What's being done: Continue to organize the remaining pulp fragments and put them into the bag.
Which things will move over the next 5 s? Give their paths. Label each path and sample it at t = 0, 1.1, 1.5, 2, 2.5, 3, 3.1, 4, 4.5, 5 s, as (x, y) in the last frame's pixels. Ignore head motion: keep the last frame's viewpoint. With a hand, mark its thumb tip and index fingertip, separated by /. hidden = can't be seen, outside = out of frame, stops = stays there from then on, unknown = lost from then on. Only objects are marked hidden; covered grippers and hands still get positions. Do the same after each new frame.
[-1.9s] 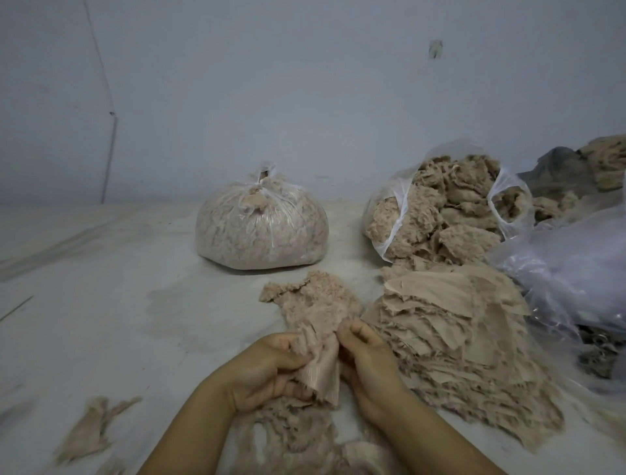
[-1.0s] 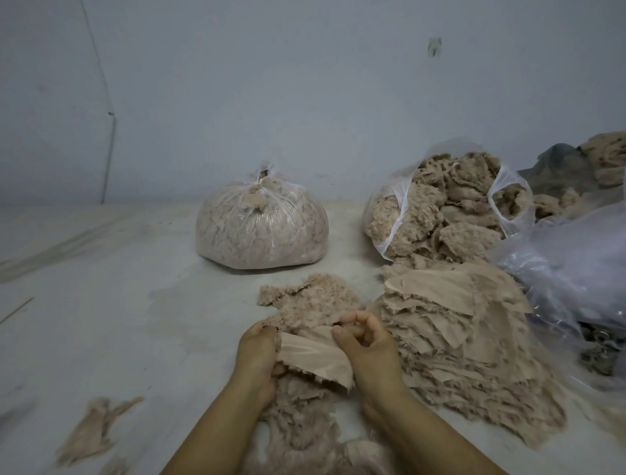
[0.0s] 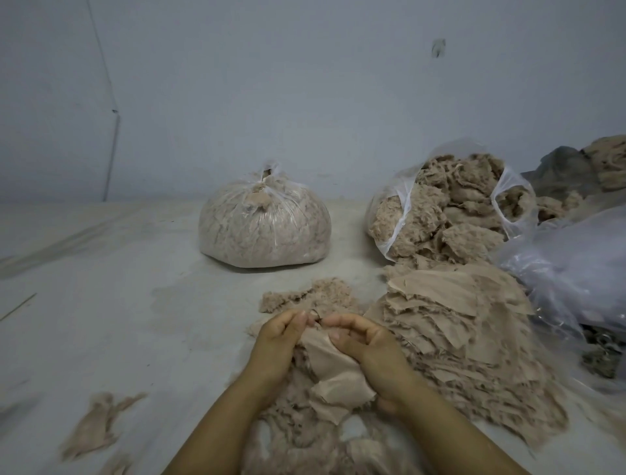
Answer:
beige frayed scrap: (335, 375) (344, 364) (364, 352) (364, 315) (438, 301) stops
beige frayed scrap: hidden hidden hidden hidden (318, 361) (309, 362) (303, 363) (321, 370) (325, 375) (322, 358)
left hand: (305, 311)/(317, 326) (324, 320)/(328, 331) (293, 301)/(293, 323) (316, 312)/(314, 326) (305, 339)/(317, 332) (293, 355)/(303, 338) (295, 360)/(313, 338) (321, 341)/(325, 354) (327, 342)/(318, 327) (284, 337)/(291, 318)
right hand: (326, 337)/(322, 326) (333, 317)/(328, 325) (377, 301)/(369, 310) (391, 266)/(381, 279) (335, 346)/(328, 344) (306, 368)/(302, 347) (313, 353)/(311, 354) (321, 338)/(324, 357) (332, 332)/(327, 347) (360, 320)/(356, 338)

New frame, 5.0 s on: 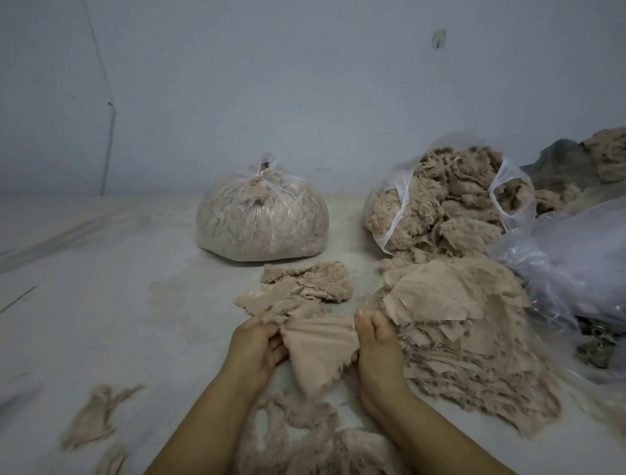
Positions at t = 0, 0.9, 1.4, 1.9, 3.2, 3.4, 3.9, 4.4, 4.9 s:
beige frayed scrap: (319, 350) (327, 339) (316, 337) (300, 342) (430, 286) (444, 289) stops
beige frayed scrap: hidden hidden hidden hidden (304, 328) (315, 370) (307, 336) (310, 357) (305, 355)
left hand: (282, 329)/(289, 310) (290, 291)/(284, 296) (291, 297)/(305, 302) (312, 301)/(330, 309) (299, 310)/(297, 311) (325, 325)/(332, 328) (304, 307)/(314, 314) (321, 325)/(325, 340) (316, 321)/(327, 325)
right hand: (357, 312)/(353, 330) (336, 316)/(333, 322) (346, 305)/(352, 339) (339, 304)/(320, 314) (402, 276)/(398, 267) (309, 333)/(310, 297) (368, 294)/(372, 316) (336, 322)/(336, 332) (329, 313)/(318, 342)

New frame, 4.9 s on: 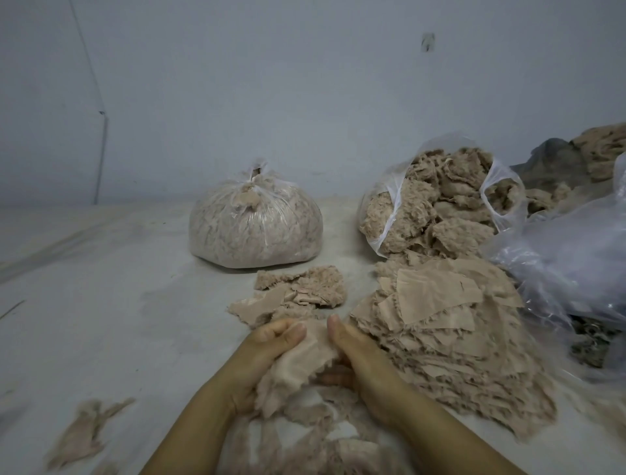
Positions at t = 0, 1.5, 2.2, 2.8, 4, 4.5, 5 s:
beige frayed scrap: (297, 364) (423, 276) (427, 280) stops
beige frayed scrap: hidden hidden (319, 336) (332, 352) (324, 347) (301, 342) (311, 353)
clump of crumpled beige scraps: (301, 287) (301, 287) (301, 287) (306, 311) (308, 309) (271, 306) (271, 306)
left hand: (308, 329)/(319, 332) (295, 339)/(297, 345) (303, 347)/(309, 335) (311, 335)/(310, 346) (290, 343)/(294, 323) (284, 351)/(285, 360) (291, 351)/(300, 327)
right hand: (321, 320)/(310, 350) (436, 251)/(447, 240) (332, 336)/(337, 338) (348, 324)/(346, 325) (364, 355)/(346, 356) (322, 344)/(308, 329) (297, 363)/(318, 377)

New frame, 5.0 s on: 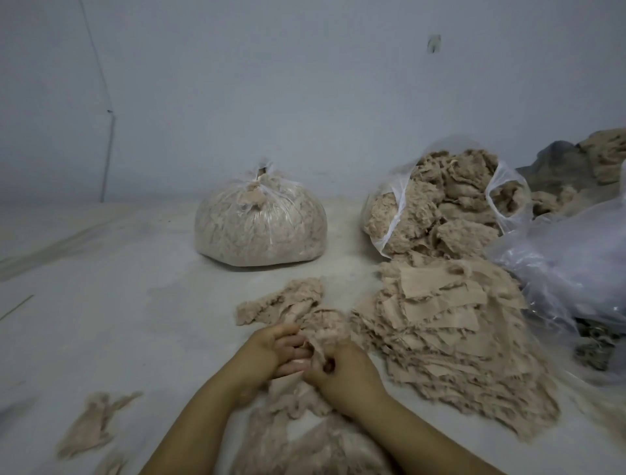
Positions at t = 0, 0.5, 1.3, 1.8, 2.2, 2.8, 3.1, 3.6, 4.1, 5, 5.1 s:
beige frayed scrap: (315, 351) (327, 361) (342, 359) (295, 349) (313, 335) (316, 336) (338, 319) (438, 279) (451, 285) stops
left hand: (295, 348)/(303, 324) (317, 329)/(306, 353) (308, 305)/(314, 298) (289, 298)/(300, 314) (287, 292)/(298, 306) (273, 292)/(282, 317) (296, 302)/(305, 320) (327, 359)/(324, 327) (313, 333)/(315, 327) (314, 330)/(321, 339) (287, 316)/(294, 328)
right hand: (301, 359)/(321, 374) (342, 323)/(334, 337) (332, 325)/(329, 336) (331, 330)/(333, 375) (324, 335)/(332, 330) (354, 318)/(353, 332) (385, 293)/(383, 305) (465, 245)/(461, 241) (338, 341)/(353, 349) (337, 336)/(347, 339) (342, 334)/(355, 337)

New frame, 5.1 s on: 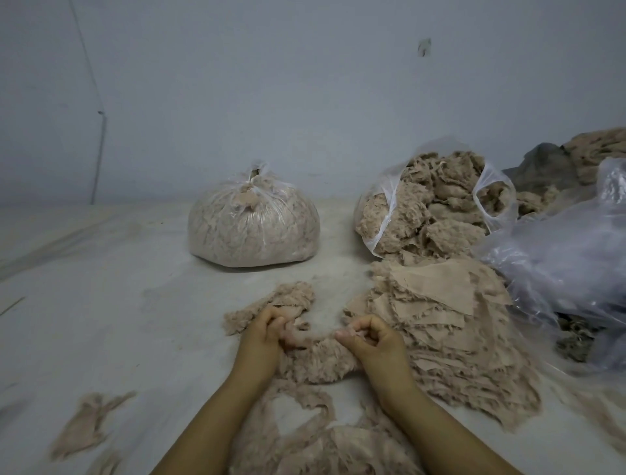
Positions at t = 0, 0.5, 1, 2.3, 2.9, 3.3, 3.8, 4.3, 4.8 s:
beige frayed scrap: (319, 356) (327, 347) (333, 332) (314, 339) (305, 336) (293, 339) (305, 349) (310, 376) (310, 383)
left hand: (281, 316)/(287, 327) (299, 329)/(285, 352) (325, 356)/(328, 349) (305, 333)/(311, 321) (293, 334)/(292, 305) (284, 324)/(279, 299) (292, 348)/(302, 305) (312, 328)/(298, 329) (313, 329)/(299, 326)
right hand: (334, 332)/(347, 335) (353, 312)/(362, 319) (352, 314)/(363, 319) (322, 350)/(321, 350) (302, 379)/(323, 382) (322, 334)/(319, 343) (340, 317)/(345, 330) (305, 341)/(327, 361) (305, 340)/(315, 363)

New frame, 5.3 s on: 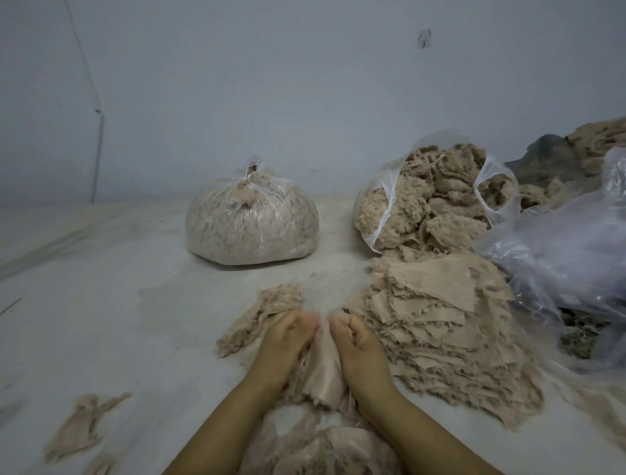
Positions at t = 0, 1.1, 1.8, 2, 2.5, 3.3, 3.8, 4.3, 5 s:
beige frayed scrap: (322, 367) (310, 356) (283, 331) (290, 332) (315, 337) (403, 281) stops
beige frayed scrap: hidden hidden hidden hidden hidden (313, 372) (314, 351) (315, 365) (316, 370)
left hand: (320, 313)/(321, 331) (300, 301)/(303, 317) (253, 284)/(271, 299) (278, 289)/(294, 297) (278, 293)/(277, 327) (318, 372)/(318, 352) (294, 337)/(296, 351) (314, 338)/(308, 356) (319, 344)/(321, 359)
right hand: (331, 316)/(332, 337) (336, 317)/(327, 324) (319, 345)/(329, 358) (322, 322)/(306, 339) (361, 302)/(357, 320) (409, 255)/(419, 240) (332, 334)/(336, 345) (315, 350)/(317, 351) (298, 371)/(299, 333)

